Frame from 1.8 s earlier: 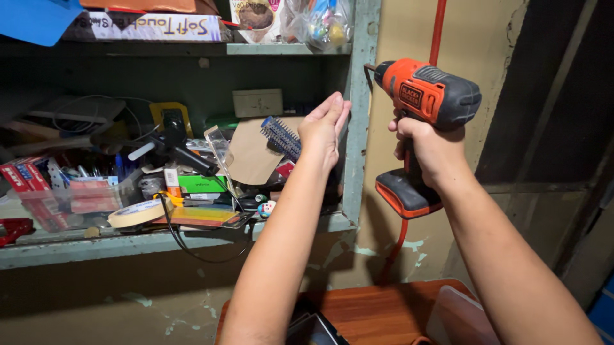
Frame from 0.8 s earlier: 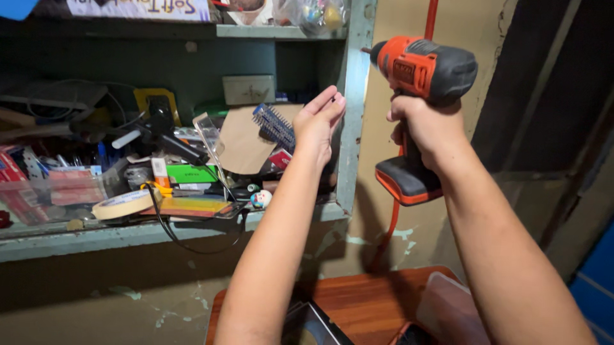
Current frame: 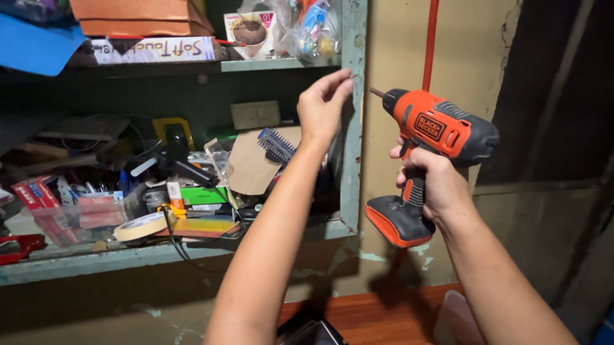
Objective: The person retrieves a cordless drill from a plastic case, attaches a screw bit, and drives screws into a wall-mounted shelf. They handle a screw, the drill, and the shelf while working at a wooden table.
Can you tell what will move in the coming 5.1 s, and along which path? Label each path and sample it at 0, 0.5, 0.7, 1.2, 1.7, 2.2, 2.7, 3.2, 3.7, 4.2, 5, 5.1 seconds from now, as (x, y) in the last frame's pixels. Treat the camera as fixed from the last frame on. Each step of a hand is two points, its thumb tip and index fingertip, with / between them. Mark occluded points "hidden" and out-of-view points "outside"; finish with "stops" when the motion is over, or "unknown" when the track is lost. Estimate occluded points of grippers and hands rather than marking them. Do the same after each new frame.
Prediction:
orange and black cordless drill: (432, 142) (435, 138) (435, 140) (436, 144) (437, 144) (439, 142) (441, 134) (435, 128) (433, 126) (430, 116) (425, 116) (419, 119)
small dark screw: (340, 88) (348, 62) (348, 62) (345, 59) (349, 57) (357, 61) (362, 72) (358, 73) (357, 75) (357, 78) (353, 83) (349, 86)
left hand: (348, 84)/(345, 73) (345, 68)/(345, 55) (348, 67)/(342, 59) (348, 64)/(342, 56) (351, 65)/(346, 55) (355, 68)/(352, 56) (358, 84)/(359, 65) (358, 78)/(345, 62) (355, 80)/(345, 66) (355, 82)/(346, 69) (354, 87)/(348, 65) (352, 88)/(348, 65)
right hand: (410, 160)/(399, 139) (412, 156)/(402, 134) (415, 160)/(404, 138) (417, 163)/(407, 142) (417, 163)/(407, 142) (418, 161)/(407, 138) (417, 155)/(407, 129) (412, 150)/(402, 128) (412, 148)/(402, 128) (410, 136)/(404, 120) (407, 140)/(399, 123) (399, 140)/(393, 125)

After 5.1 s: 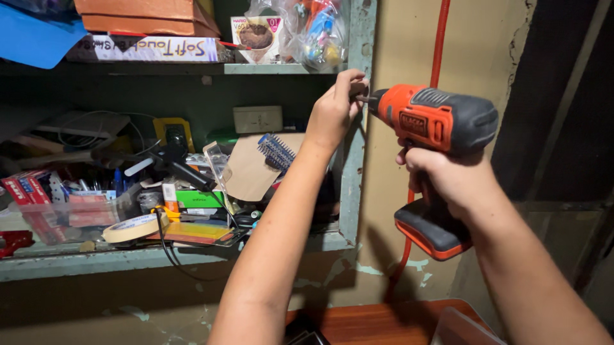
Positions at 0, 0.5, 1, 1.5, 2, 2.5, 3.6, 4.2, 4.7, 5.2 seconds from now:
orange and black cordless drill: (431, 135) (443, 136) (443, 138) (440, 138) (440, 134) (445, 124) (442, 120) (428, 127) (442, 118) (435, 119)
small dark screw: (358, 97) (367, 89) (369, 87) (367, 88) (366, 92) (366, 88) stops
left hand: (361, 99)/(358, 76) (361, 92)/(360, 81) (364, 90)/(366, 84) (363, 90)/(365, 84) stops
right hand: (409, 156)/(403, 140) (422, 157)/(414, 136) (422, 159)/(412, 134) (420, 159)/(411, 133) (422, 161)/(412, 138) (422, 150)/(408, 127) (423, 147)/(420, 128) (412, 156)/(416, 136) (427, 143)/(420, 124) (416, 144)/(415, 134)

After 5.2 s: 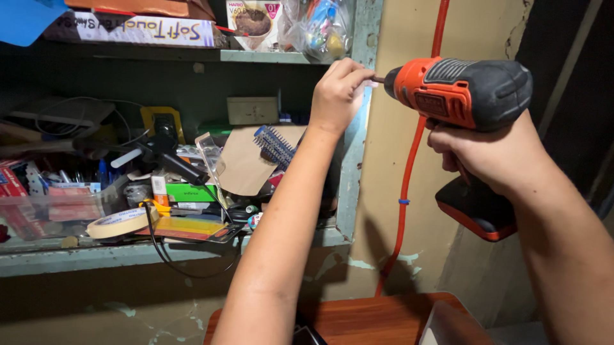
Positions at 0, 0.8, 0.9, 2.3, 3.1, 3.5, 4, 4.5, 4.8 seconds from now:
orange and black cordless drill: (455, 110) (453, 111) (454, 111) (452, 125) (459, 127) (459, 126) (454, 118) (457, 110) (470, 111)
right hand: (433, 136)/(432, 125) (428, 139)/(428, 120) (429, 138)/(429, 120) (425, 152)/(426, 133) (438, 152)/(432, 134) (438, 149)/(432, 131) (431, 143)/(430, 124) (434, 142)/(434, 121) (450, 139)/(432, 117)

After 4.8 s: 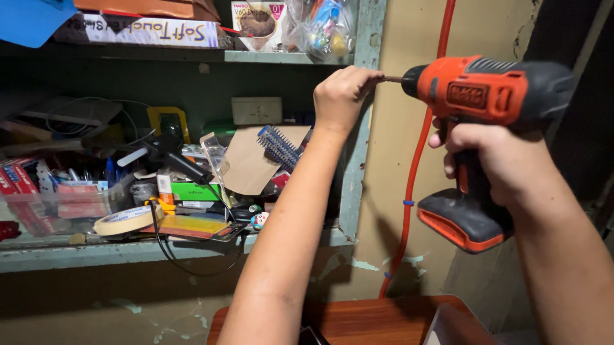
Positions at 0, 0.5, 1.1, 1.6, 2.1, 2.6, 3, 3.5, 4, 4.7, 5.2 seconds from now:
orange and black cordless drill: (477, 110) (467, 116) (472, 109) (469, 112) (467, 114) (464, 116) (464, 116) (466, 117) (461, 117) stops
left hand: (377, 77)/(376, 74) (377, 79)/(379, 75) (380, 76)/(381, 72) (378, 78)/(378, 72) (378, 81)/(379, 71) (376, 81)/(380, 66) (379, 81)/(380, 64) (383, 119)/(338, 77) (370, 176)/(338, 141) stops
right hand: (456, 139)/(439, 117) (444, 144)/(441, 120) (449, 142)/(438, 122) (445, 141)/(438, 120) (443, 142)/(435, 123) (439, 142)/(435, 126) (439, 142)/(434, 123) (442, 145)/(433, 128) (435, 143)/(430, 124) (435, 143)/(428, 128) (436, 145)/(428, 130)

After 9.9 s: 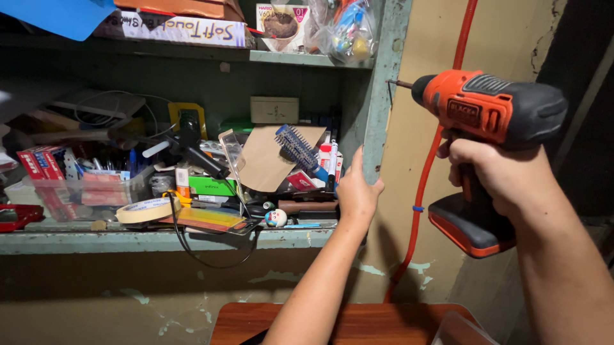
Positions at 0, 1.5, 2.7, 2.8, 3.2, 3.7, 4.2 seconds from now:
orange and black cordless drill: (481, 123) (458, 129) outside outside outside outside outside
left hand: (383, 179)/(361, 144) (381, 177)/(362, 143) (427, 324)/(434, 319) outside outside outside outside
right hand: (456, 150)/(448, 133) (436, 153)/(431, 136) outside outside outside outside outside

